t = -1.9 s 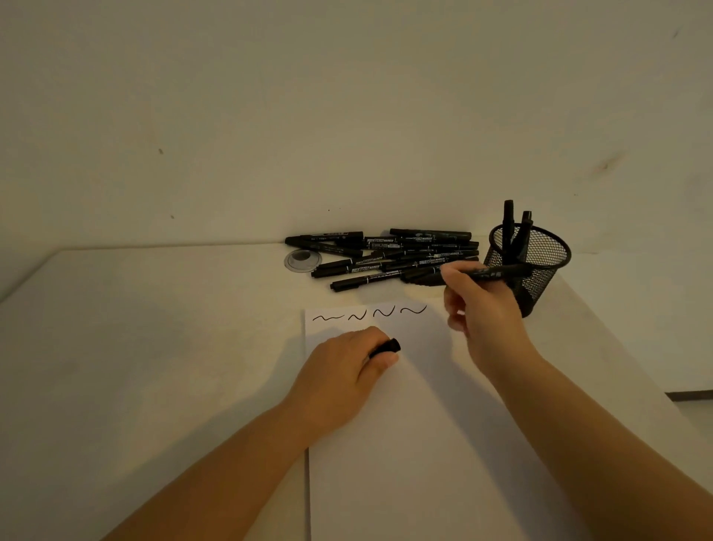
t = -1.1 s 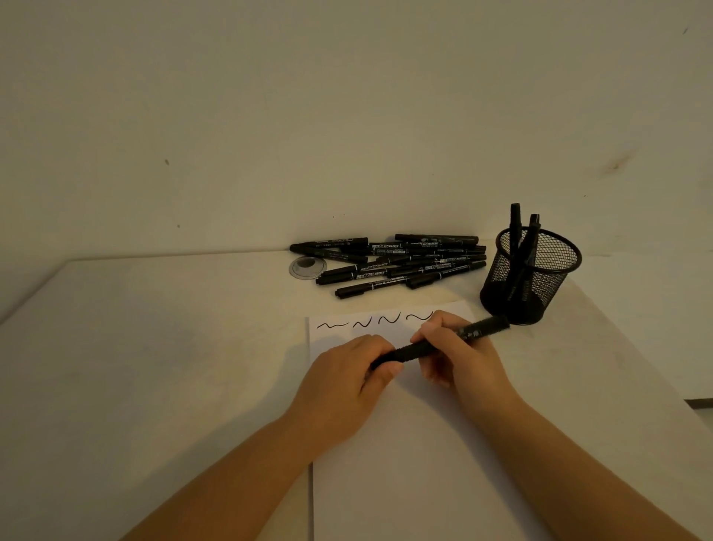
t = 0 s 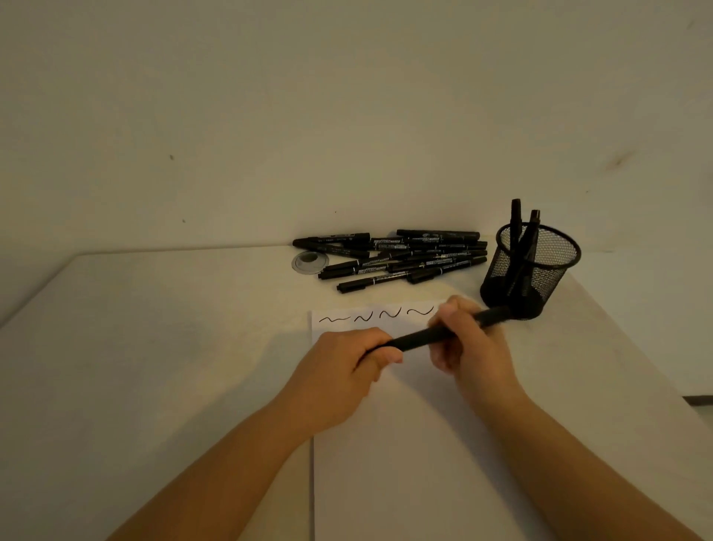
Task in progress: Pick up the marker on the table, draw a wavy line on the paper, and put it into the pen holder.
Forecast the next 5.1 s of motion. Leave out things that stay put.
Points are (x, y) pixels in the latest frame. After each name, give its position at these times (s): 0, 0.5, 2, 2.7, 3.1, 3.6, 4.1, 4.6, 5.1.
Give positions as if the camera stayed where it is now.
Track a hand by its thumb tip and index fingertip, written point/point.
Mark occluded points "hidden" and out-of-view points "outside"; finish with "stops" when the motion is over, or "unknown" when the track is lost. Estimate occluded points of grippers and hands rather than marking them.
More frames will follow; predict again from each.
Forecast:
black marker: (440, 332) (417, 300) (533, 257) (542, 253) stops
black marker: (338, 250) (338, 250) (334, 246) (431, 314) (460, 354) (586, 330) (500, 300) (502, 304) (474, 307)
left hand: (398, 346)/(403, 361) (416, 291)/(402, 296) (326, 245)/(326, 238) (410, 321)/(419, 308) (411, 374)/(398, 369) (345, 356)/(352, 395) (395, 356)/(394, 354) stops
right hand: (433, 305)/(435, 329) (428, 309)/(426, 290) (525, 226)/(525, 222) (449, 289)/(439, 301) (432, 333)/(422, 357) (536, 308)/(541, 327) (478, 293)/(475, 295) (482, 301)/(479, 302) (462, 292)/(447, 298)

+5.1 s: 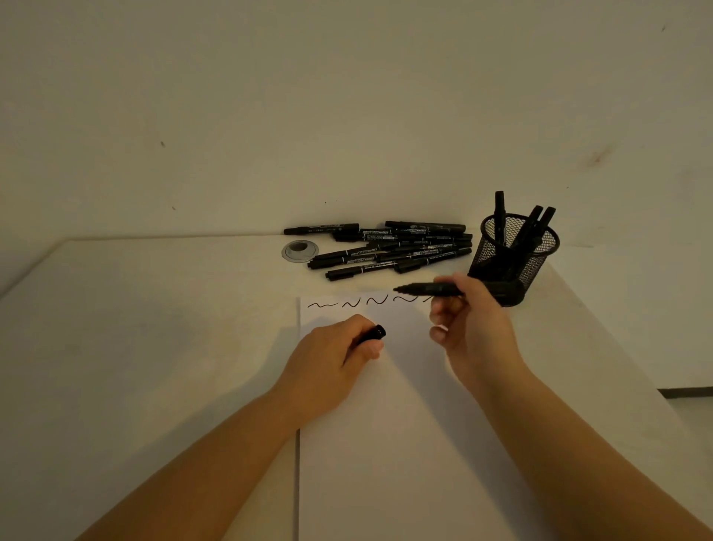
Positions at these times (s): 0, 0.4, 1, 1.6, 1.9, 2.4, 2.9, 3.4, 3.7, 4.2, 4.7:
black marker: (457, 290) (444, 312) (441, 334) (456, 343) (448, 335) (383, 313) (487, 200) (535, 207) (516, 232) (513, 241) (509, 249)
black marker: (321, 229) (321, 229) (321, 229) (321, 229) (321, 229) (321, 229) (321, 229) (324, 226) (326, 225) (328, 223) (406, 289)
left hand: (380, 337)/(382, 339) (381, 340)/(382, 340) (395, 346)/(388, 348) (402, 359)/(402, 382) (400, 350)/(402, 367) (360, 310)/(358, 317) (359, 233)/(363, 229) (322, 227)/(330, 214) (325, 233)/(334, 220) (334, 221)/(333, 212) (403, 294)/(408, 298)
right hand: (447, 277)/(432, 283) (436, 297)/(426, 308) (422, 314)/(421, 342) (424, 327)/(431, 352) (426, 317)/(424, 342) (396, 309)/(397, 301) (476, 202)/(481, 183) (522, 209)/(540, 181) (502, 224)/(508, 220) (507, 221)/(516, 199) (420, 272)/(417, 273)

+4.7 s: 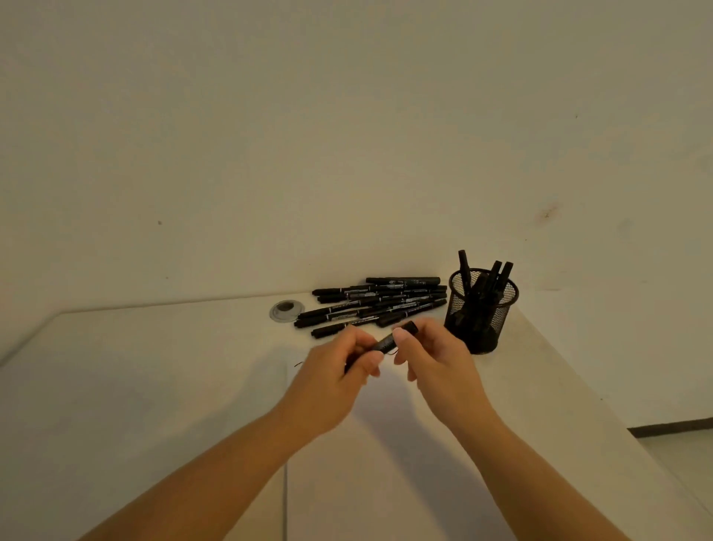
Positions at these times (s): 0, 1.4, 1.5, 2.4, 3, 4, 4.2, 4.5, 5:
black marker: (382, 345) (350, 344) (342, 343) (351, 348) (330, 368) (337, 390) (337, 394) (337, 397) (301, 373)
left hand: (380, 350)/(383, 353) (290, 399)/(301, 392) (291, 404)/(303, 395) (290, 404)/(295, 404) (291, 405)/(294, 405) (291, 403)/(304, 402) (296, 406)/(308, 422) (293, 412)/(306, 435) (262, 384)/(273, 388)
right hand: (392, 329)/(390, 330) (330, 339)/(327, 348) (326, 342)/(321, 349) (336, 347)/(333, 341) (321, 358)/(310, 372) (324, 373)/(320, 398) (326, 375)/(322, 403) (321, 379)/(318, 408) (327, 347)/(322, 366)

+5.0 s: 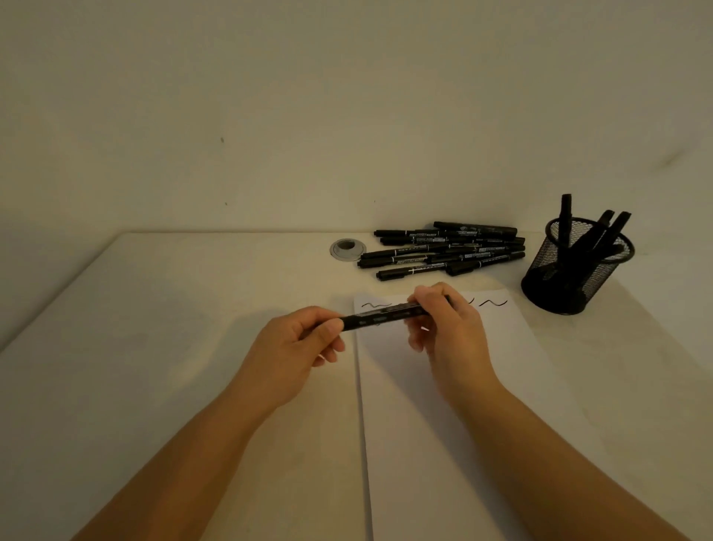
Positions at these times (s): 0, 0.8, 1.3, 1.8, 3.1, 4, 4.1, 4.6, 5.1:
black marker: (384, 315) (643, 167) (623, 206) (602, 233) (574, 248) stops
black marker: (475, 228) (475, 228) (479, 229) (477, 229) (455, 322) (446, 298) (436, 302) (463, 288) (444, 302)
left hand: (336, 322)/(350, 326) (451, 198)/(457, 183) (454, 226)/(452, 219) (455, 220)/(449, 218) (410, 325)/(407, 338) (387, 344)/(395, 342) (388, 343)/(394, 342) stops
right hand: (409, 291)/(406, 310) (598, 162)/(636, 143) (597, 199)/(608, 195) (590, 205)/(583, 211) (444, 304)/(446, 325) (428, 295)/(425, 298) (419, 300)/(416, 302) (442, 283)/(440, 281) (430, 295)/(426, 303)

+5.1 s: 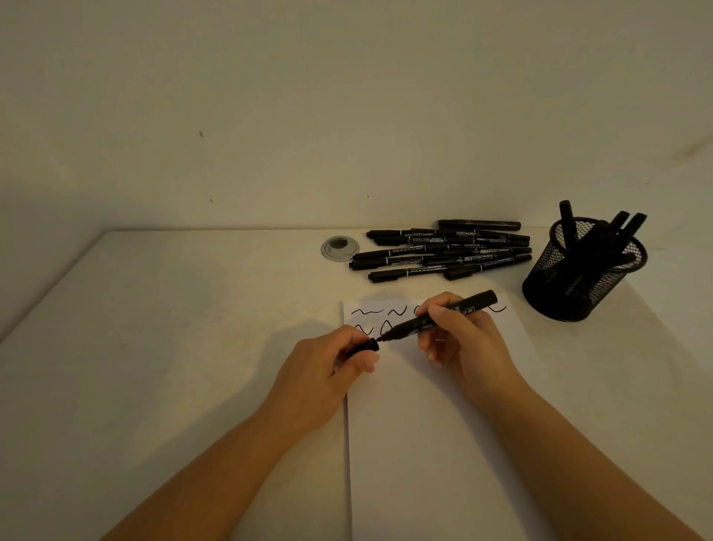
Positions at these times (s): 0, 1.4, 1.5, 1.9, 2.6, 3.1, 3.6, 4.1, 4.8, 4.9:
black marker: (438, 316) (440, 359) (440, 361) (425, 353) (505, 263) (648, 189) (601, 239) (597, 245) stops
slim black marker with silver rings: (488, 236) (488, 236) (488, 236) (488, 236) (488, 236) (488, 236) (488, 236) (484, 234) (493, 202) (509, 232)
left hand: (374, 352)/(379, 356) (386, 367)/(395, 389) (384, 370)/(393, 391) (379, 354)/(396, 370) (508, 253)/(493, 255) (464, 199)/(465, 201) (464, 227)/(455, 225) (465, 235)/(454, 223) (457, 230)/(457, 249) (464, 259)/(459, 283)
right hand: (423, 306)/(417, 318) (419, 338)/(422, 369) (416, 340)/(422, 371) (404, 331)/(409, 359) (503, 285)/(500, 262) (623, 189)/(671, 145) (596, 219)/(593, 224) (597, 219)/(576, 216) (515, 268)/(507, 266) (497, 271)/(487, 264)

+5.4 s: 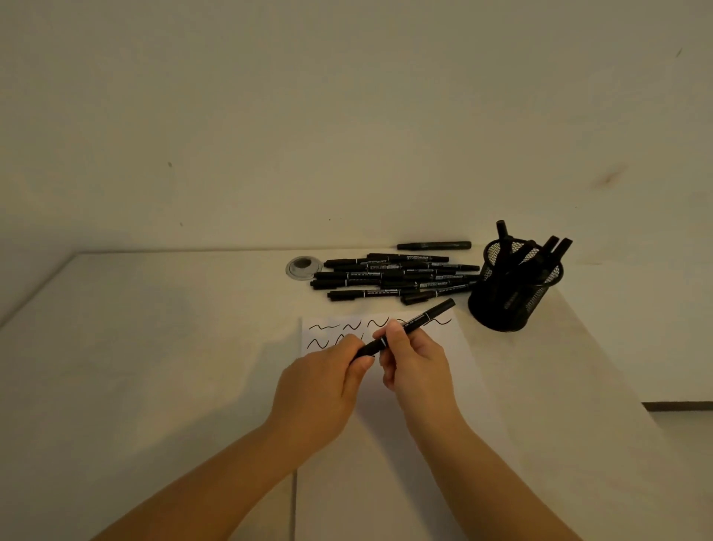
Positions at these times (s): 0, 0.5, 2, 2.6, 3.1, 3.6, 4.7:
slim black marker with silver rings: (403, 329) (441, 296) (432, 336) (400, 349) (399, 352) (387, 338) (553, 235)
left hand: (368, 350)/(363, 354) (360, 354)/(358, 356) (366, 365)/(366, 370) (365, 361)/(362, 367) (363, 362)/(362, 376) (363, 335)/(361, 331) (412, 243)/(410, 244)
right hand: (388, 318)/(370, 337) (412, 289)/(411, 299) (420, 326)/(412, 336) (382, 351)/(383, 353) (380, 357)/(381, 356) (399, 350)/(395, 334) (546, 223)/(562, 184)

